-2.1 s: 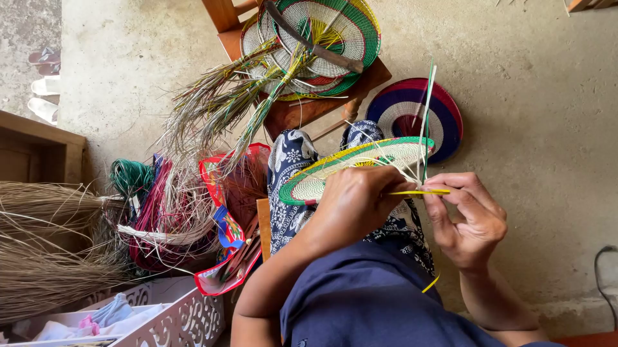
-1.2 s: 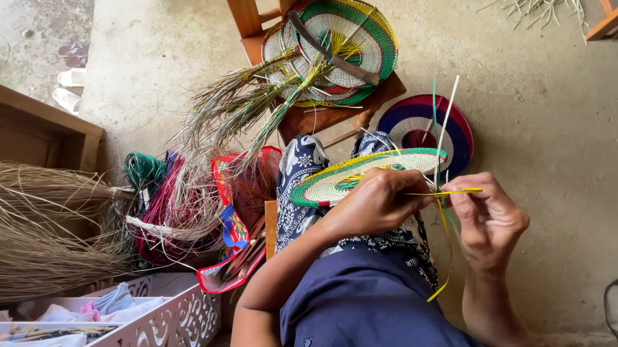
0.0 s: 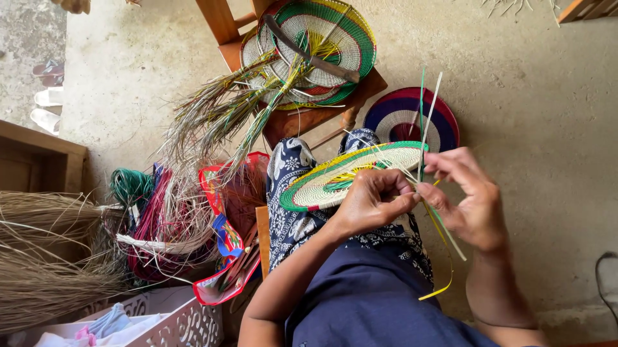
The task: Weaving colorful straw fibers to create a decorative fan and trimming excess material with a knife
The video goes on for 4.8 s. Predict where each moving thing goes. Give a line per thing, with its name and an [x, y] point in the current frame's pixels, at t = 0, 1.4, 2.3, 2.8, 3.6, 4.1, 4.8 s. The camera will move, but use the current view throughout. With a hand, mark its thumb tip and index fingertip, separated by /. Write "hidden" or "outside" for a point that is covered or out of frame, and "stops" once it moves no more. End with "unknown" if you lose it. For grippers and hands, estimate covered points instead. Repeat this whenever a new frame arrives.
round woven straw fan with green and yellow rim: [353, 173] [354, 173] [353, 172] [357, 174] [358, 168] [356, 163] [356, 155]
left hand: [413, 199]/[403, 208] [413, 202]/[408, 208] [400, 201]/[395, 208] [409, 216]/[397, 224] [406, 217]/[395, 227] [404, 213]/[393, 223] [381, 218]/[369, 227]
right hand: [420, 189]/[425, 158] [421, 193]/[425, 192] [417, 218]/[413, 214] [407, 194]/[404, 194] [405, 205]/[408, 206] [446, 191]/[446, 198] [400, 199]/[392, 207]

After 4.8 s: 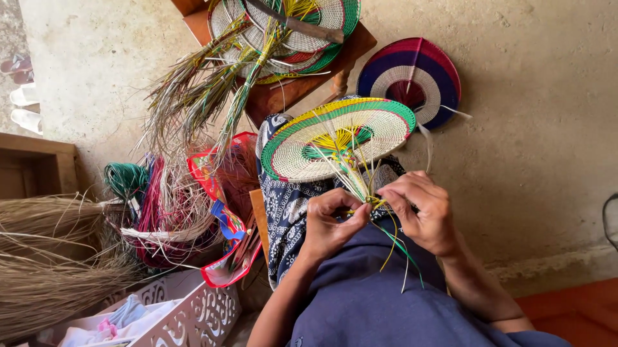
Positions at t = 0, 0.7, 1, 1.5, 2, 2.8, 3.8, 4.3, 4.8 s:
round woven straw fan with green and yellow rim: [339, 142] [340, 140] [338, 139] [338, 140] [338, 139] [339, 142] [340, 155] stops
left hand: [372, 207]/[360, 216] [371, 204]/[360, 214] [367, 202]/[357, 213] [364, 203]/[353, 214] [368, 205]/[358, 215] [365, 192]/[365, 192] [376, 177]/[381, 185] [363, 176]/[356, 156] [383, 183]/[374, 178]
right hand: [388, 188]/[381, 195] [381, 206]/[381, 219] [380, 203]/[373, 187] [371, 195]/[368, 190] [377, 197]/[383, 204] [396, 306]/[364, 263] [386, 196]/[386, 176] [392, 180]/[393, 165] [399, 181]/[400, 169]

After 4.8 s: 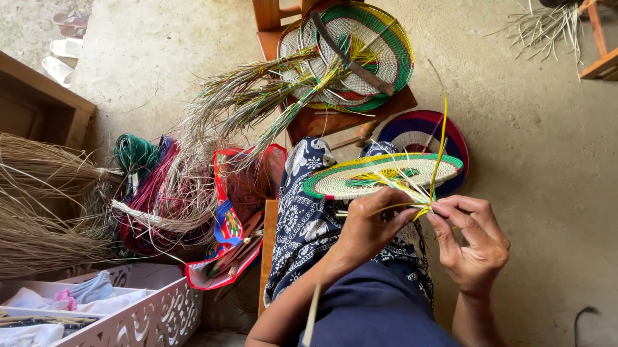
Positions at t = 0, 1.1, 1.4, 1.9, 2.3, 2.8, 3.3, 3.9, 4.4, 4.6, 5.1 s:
left hand: [414, 215]/[408, 208] [415, 202]/[408, 202] [411, 212]/[401, 227] [419, 222]/[413, 229] [419, 222]/[416, 232] [412, 225]/[411, 230] [413, 218]/[410, 225] [417, 203]/[413, 214] [417, 208]/[412, 218] [418, 211]/[411, 221] [419, 226]/[412, 227]
right hand: [429, 217]/[436, 205] [421, 220]/[427, 213] [424, 221]/[428, 216] [435, 222]/[440, 222] [439, 221]/[441, 227] [438, 219]/[441, 225] [435, 216]/[439, 214] [556, 236]/[564, 235] [421, 219]/[423, 211] [421, 218]/[423, 212] [430, 210]/[427, 205]

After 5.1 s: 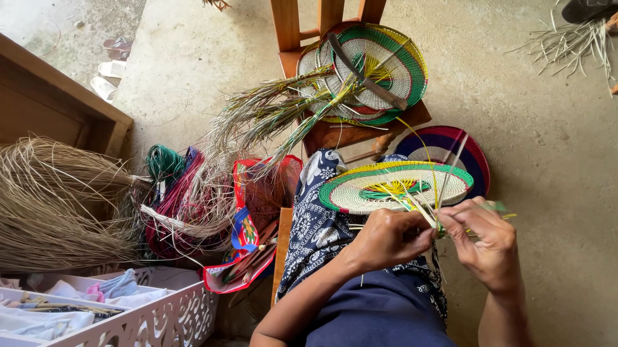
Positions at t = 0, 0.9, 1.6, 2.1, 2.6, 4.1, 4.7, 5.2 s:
round woven straw fan with green and yellow rim: [396, 188] [396, 185] [398, 185] [397, 184] [396, 184] [398, 179] [394, 174] [393, 174]
left hand: [430, 236]/[423, 237] [427, 221]/[423, 231] [429, 228]/[422, 237] [425, 224]/[421, 232] [423, 219]/[419, 226] [419, 214]/[405, 224] [409, 211]/[404, 197] [403, 215]/[406, 201]
right hand: [441, 221]/[439, 216] [434, 239]/[434, 233] [433, 219]/[436, 220] [446, 204]/[435, 205] [440, 230]/[442, 220] [422, 229]/[426, 200] [395, 210]/[395, 191] [391, 209]/[397, 194]

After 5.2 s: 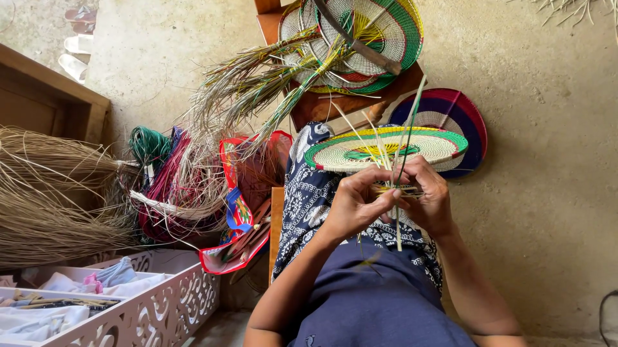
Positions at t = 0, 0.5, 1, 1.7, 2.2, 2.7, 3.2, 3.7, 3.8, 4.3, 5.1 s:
round woven straw fan with green and yellow rim: [385, 150] [342, 138] [205, 195] [217, 186] [202, 197] [213, 206] [207, 212] [208, 213] [206, 214] [209, 208] [175, 207]
curved knife with wooden handle: [351, 43] [351, 43] [351, 43] [346, 23] [267, 62] [248, 128] [205, 183] [201, 182] [207, 179] [230, 175] [247, 140]
woven straw fan with long untrimmed fiber handle: [365, 31] [365, 31] [365, 31] [365, 31] [336, 14] [268, 25] stops
left hand: [397, 194]/[400, 179] [282, 165]/[286, 148] [181, 218]/[177, 206] [190, 214]/[190, 205] [204, 217]/[201, 207] [220, 212]/[222, 205] [242, 204]/[243, 197] [238, 206]/[239, 198] [234, 205]/[235, 198] [215, 203]/[217, 198] [164, 230]/[159, 228]
right hand: [384, 189]/[391, 172] [482, 302]/[484, 305] [390, 80]/[385, 80] [368, 44]/[368, 46] [299, 85]/[290, 65] [267, 132]/[272, 142] [223, 191]/[240, 190] [218, 188]/[241, 193] [222, 185]/[244, 191] [244, 178]/[269, 186] [244, 153]/[260, 146]

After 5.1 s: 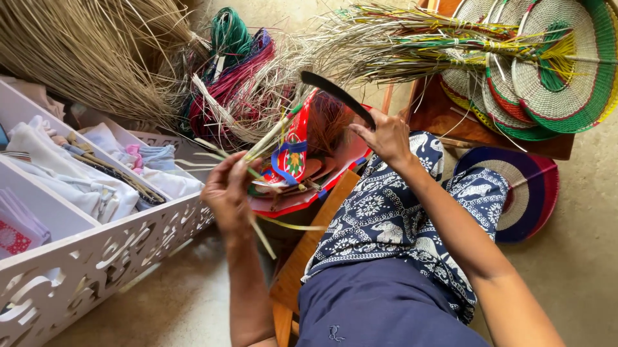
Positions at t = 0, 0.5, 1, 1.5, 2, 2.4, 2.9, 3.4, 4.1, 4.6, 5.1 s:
round woven straw fan with green and yellow rim: [265, 145] [295, 133] [300, 139] [297, 134] [300, 131] [296, 127] [297, 127] [302, 122] [280, 129] [254, 140] [319, 147]
curved knife with wooden handle: [365, 116] [337, 140] [322, 147] [324, 144] [330, 139] [341, 137] [339, 143] [316, 170] [333, 135] [369, 108] [396, 130]
left hand: [242, 162]/[238, 156] [286, 147]/[284, 143] [280, 146]/[277, 141] [291, 143]/[288, 139] [303, 144]/[297, 140] [298, 142]/[292, 138] [296, 140]/[292, 135] [309, 138]/[302, 135] [262, 141]/[256, 136] [237, 164]/[230, 158] [317, 164]/[310, 156]
right hand: [348, 124]/[366, 125] [323, 151]/[342, 162] [317, 159]/[323, 173] [298, 158]/[311, 168] [319, 147]/[326, 170] [334, 149]/[338, 170] [337, 150]/[341, 176] [320, 176]/[335, 198] [339, 153]/[341, 159] [353, 127]/[366, 120] [373, 153]/[403, 108]

